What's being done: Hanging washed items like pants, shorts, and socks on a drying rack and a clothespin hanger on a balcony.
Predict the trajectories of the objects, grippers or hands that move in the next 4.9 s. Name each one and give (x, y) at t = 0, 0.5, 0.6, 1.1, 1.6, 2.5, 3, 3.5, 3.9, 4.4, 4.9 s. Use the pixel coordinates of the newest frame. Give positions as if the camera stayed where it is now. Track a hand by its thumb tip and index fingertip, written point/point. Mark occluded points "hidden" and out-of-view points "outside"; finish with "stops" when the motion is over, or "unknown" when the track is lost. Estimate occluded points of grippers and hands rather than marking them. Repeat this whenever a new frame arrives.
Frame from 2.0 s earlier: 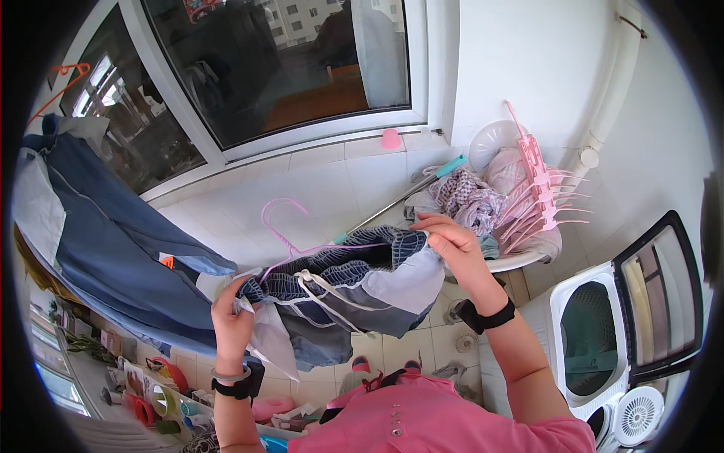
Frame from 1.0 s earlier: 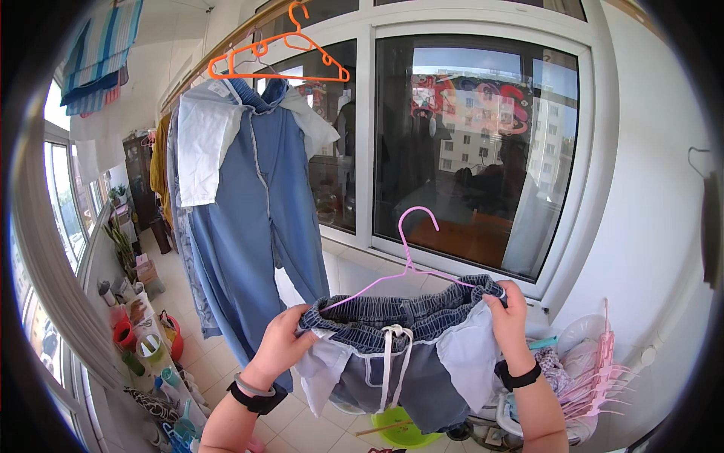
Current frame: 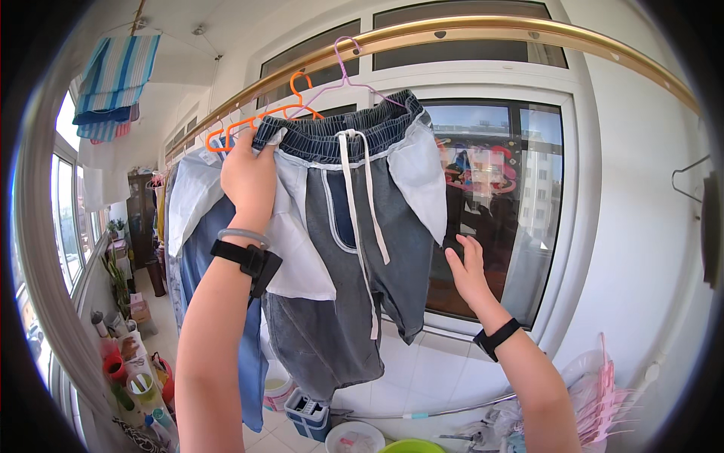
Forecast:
gray drawstring shorts: (345, 232) (337, 256) (330, 258) (333, 298) (333, 311) (364, 315) (361, 305) (352, 293) (339, 299) (340, 313) (363, 306)
thin pink clothes hanger: (346, 82) (368, 103) (368, 103) hidden hidden hidden hidden hidden hidden hidden hidden
left hand: (271, 144)/(259, 136) (268, 282)/(230, 241) (258, 323)/(227, 286) (245, 398)/(247, 391) (326, 450)/(326, 451) (379, 421)/(381, 422) (384, 425)/(383, 407) (373, 407)/(376, 407) (366, 409)/(372, 410) (350, 401)/(351, 409) (296, 426)/(297, 426)
right hand: (449, 252)/(461, 236) (450, 299)/(462, 284) (442, 310)/(457, 295) (437, 379)/(440, 374) (421, 400)/(415, 404) (443, 420)/(431, 420) (468, 407)/(456, 405) (479, 396)/(480, 391) (447, 375)/(444, 363) (460, 392)/(460, 390) outside

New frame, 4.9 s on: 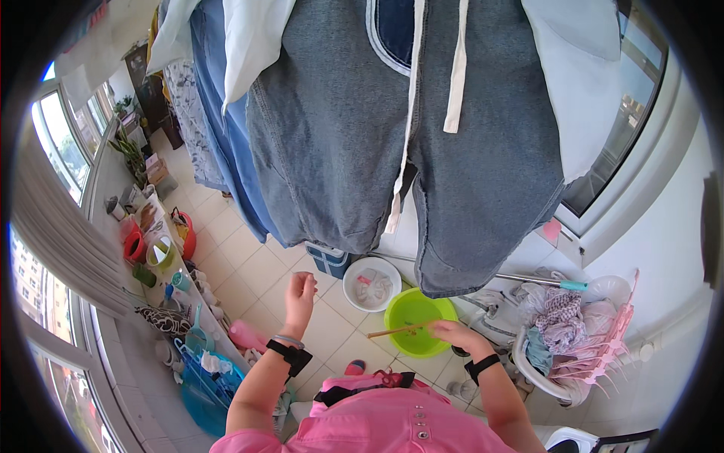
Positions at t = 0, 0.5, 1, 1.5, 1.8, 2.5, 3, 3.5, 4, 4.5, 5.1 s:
gray drawstring shorts: (413, 125) (417, 128) (376, 138) (337, 221) stops
left hand: (317, 276)/(318, 275) (295, 220)/(298, 214) (304, 261)/(305, 257) (341, 315)/(342, 305) (419, 280)/(423, 262) (423, 360)/(422, 358) outside unknown
right hand: (435, 328)/(434, 320) (411, 229)/(414, 218) (408, 258)/(406, 254) (425, 342)/(426, 342) (457, 405)/(454, 407) outside outside unknown

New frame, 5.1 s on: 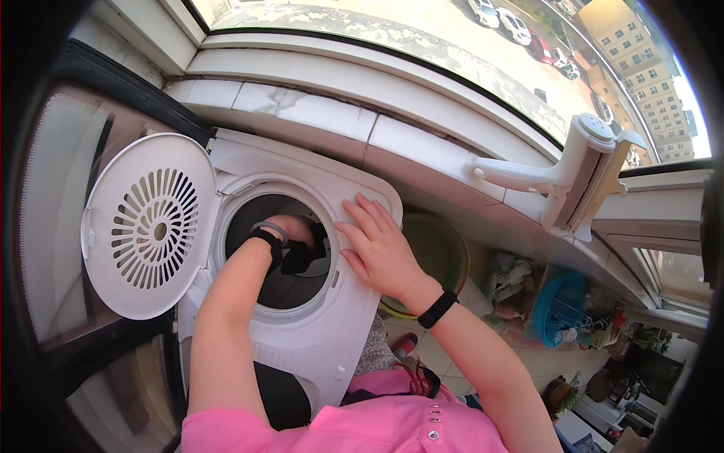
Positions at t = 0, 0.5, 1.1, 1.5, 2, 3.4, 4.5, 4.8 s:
pair of black socks: (303, 249) outside (566, 442) (551, 449) outside outside outside outside
left hand: (310, 253)/(314, 241) (414, 367)/(430, 338) (527, 406)/(534, 394) (544, 417)/(548, 413) (530, 440)/(540, 436) (511, 426)/(510, 425) (462, 430)/(459, 431) (458, 396)/(458, 392)
right hand: (352, 251)/(345, 228) (464, 348)/(426, 350) (574, 422)/(577, 414) (529, 423)/(525, 415) (534, 448)/(537, 430) (511, 431)/(513, 427) outside (437, 445)/(435, 446)

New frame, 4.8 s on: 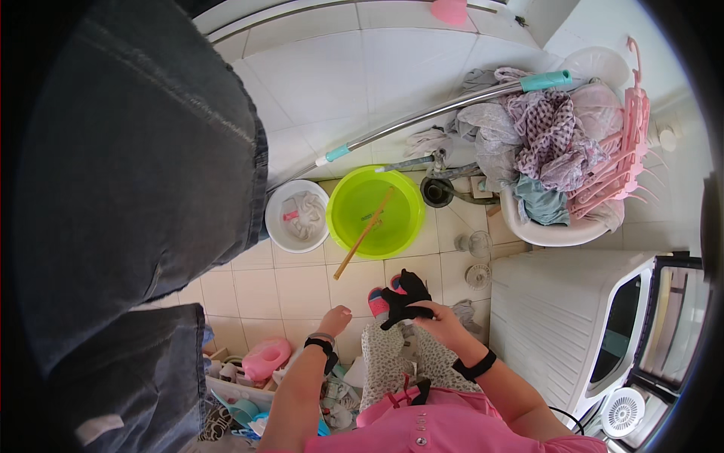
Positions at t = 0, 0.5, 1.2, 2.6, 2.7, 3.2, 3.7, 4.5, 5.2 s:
pair of black socks: (405, 299) (422, 314) (444, 315) (526, 354) (529, 354) (514, 349) (488, 340) (655, 321) (295, 402)
wooden stick: (362, 234) (364, 230) (377, 247) (537, 211) (546, 205) (550, 196) (604, 257) hidden hidden
left hand: (349, 315)/(348, 314) (339, 285)/(333, 277) (364, 298)/(359, 299) (460, 266)/(452, 256) (478, 252)/(469, 242) (496, 222)/(487, 195) (480, 370)/(473, 331) (635, 354)/(631, 312) (299, 401)/(296, 394)
right hand: (414, 321)/(408, 310) (431, 335)/(429, 323) (451, 339)/(450, 325) (524, 368)/(524, 357) (526, 368)/(527, 357) (549, 352)/(540, 346) (496, 337)/(484, 322) unknown

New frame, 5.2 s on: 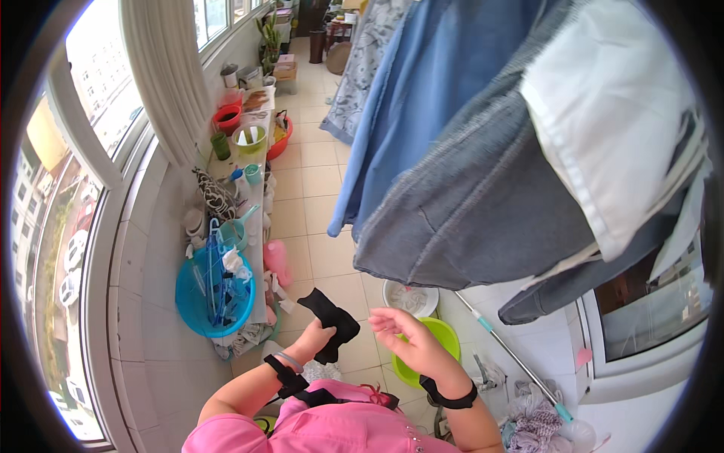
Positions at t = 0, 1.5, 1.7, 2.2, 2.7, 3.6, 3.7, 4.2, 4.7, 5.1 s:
pair of black socks: (331, 322) (296, 88) (305, 69) (335, 52) (365, 53) (356, 52) (357, 56) (343, 45) (336, 36) (348, 33)
left hand: (339, 327)/(337, 322) (298, 90)/(299, 89) (305, 70)/(308, 71) (333, 49)/(337, 49) (360, 52)/(364, 54) (351, 43)/(357, 46) (351, 43)/(356, 47) (337, 46)/(340, 49) (334, 32)/(338, 36) (341, 32)/(344, 32)
right hand: (383, 337)/(377, 313) (366, 60)/(369, 62) (331, 61)/(330, 72) (339, 50)/(337, 56) (369, 47)/(369, 55) (364, 55)/(368, 59) (366, 62)/(370, 67) (349, 40)/(352, 43) (340, 35)/(341, 37) (356, 32)/(356, 33)

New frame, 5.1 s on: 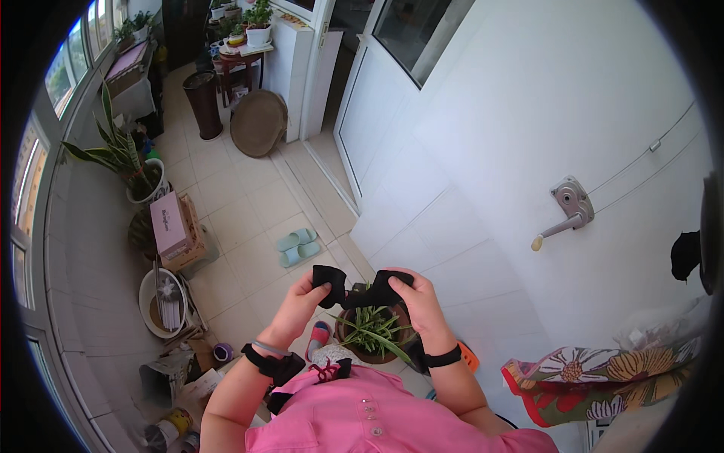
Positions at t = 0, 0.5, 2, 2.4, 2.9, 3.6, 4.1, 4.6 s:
pair of black socks: (362, 290) (431, 244) hidden hidden hidden hidden hidden hidden
left hand: (331, 284)/(340, 277) (418, 218)/(422, 217) unknown
right hand: (393, 280)/(386, 271) (440, 235)/(439, 229) unknown

